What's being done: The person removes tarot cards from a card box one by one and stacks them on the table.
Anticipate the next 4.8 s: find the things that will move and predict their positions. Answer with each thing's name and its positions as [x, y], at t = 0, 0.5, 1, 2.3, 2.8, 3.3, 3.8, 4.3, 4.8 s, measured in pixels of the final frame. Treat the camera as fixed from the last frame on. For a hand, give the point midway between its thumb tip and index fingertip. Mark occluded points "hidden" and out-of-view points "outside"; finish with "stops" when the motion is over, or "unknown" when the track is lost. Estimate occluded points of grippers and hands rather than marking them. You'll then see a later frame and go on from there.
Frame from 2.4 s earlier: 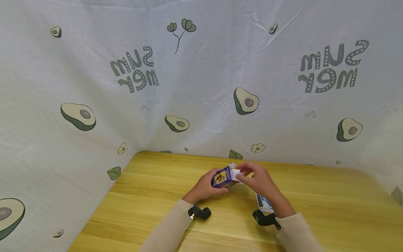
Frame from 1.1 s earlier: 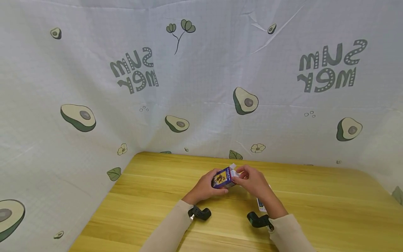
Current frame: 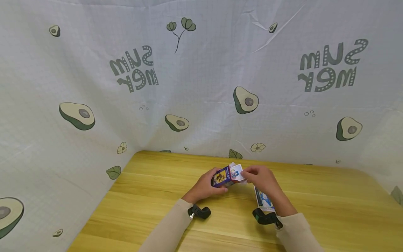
tarot card with a standing figure in blue: [236, 173] [239, 172] [245, 171] [263, 173] [266, 180] [268, 187] [267, 192] [267, 195] [266, 196]
right hand: [250, 175] [257, 172] [267, 171] [279, 169] [281, 169] [281, 176] [281, 182] [280, 184] [279, 186]

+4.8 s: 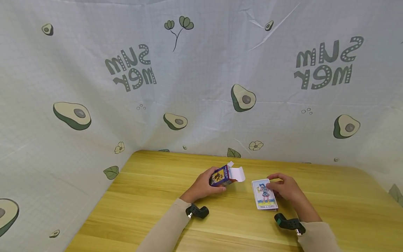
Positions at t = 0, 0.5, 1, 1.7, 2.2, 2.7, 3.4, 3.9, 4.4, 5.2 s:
right hand: [277, 184] [277, 185] [277, 186] [276, 187] [276, 186] [270, 179] [256, 168] [246, 167] [243, 172] [241, 175]

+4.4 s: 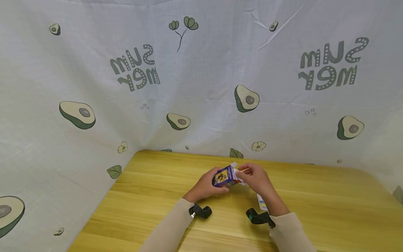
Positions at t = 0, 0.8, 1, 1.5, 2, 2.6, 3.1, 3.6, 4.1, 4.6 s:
tarot card with a knight on horseback: hidden hidden [235, 171] [237, 173] [239, 173] [241, 172] [244, 172] [246, 171] [250, 170] [254, 170]
right hand: [246, 173] [244, 176] [245, 176] [248, 175] [251, 174] [257, 171] [262, 171] [265, 169] [270, 168] [274, 167]

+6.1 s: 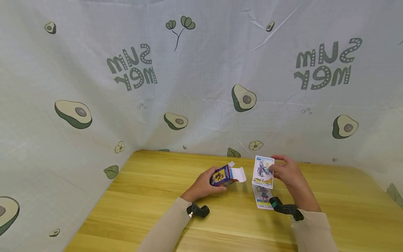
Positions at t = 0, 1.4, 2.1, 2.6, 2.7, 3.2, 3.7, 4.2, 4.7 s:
tarot card with a knight on horseback: [263, 172] [269, 189] [267, 191] [266, 192] stops
right hand: [279, 162] [280, 179] [277, 181] [277, 183] [277, 183] stops

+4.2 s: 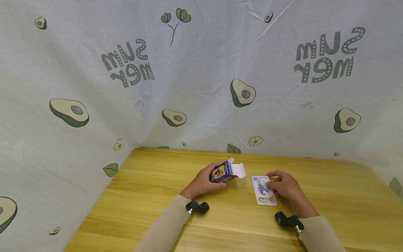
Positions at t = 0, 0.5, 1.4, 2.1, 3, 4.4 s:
right hand: [277, 182] [276, 182] [276, 181] [266, 170] [251, 166] [242, 173]

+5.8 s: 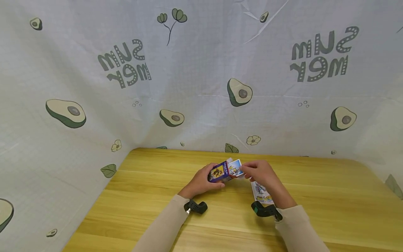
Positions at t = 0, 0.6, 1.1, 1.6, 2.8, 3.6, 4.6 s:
tarot card with a throned figure and blue sky: [234, 168] [237, 167] [240, 165] [245, 162] [257, 159] [259, 167] [266, 183]
right hand: [249, 169] [254, 166] [259, 163] [267, 159] [276, 159] [275, 157] [278, 172]

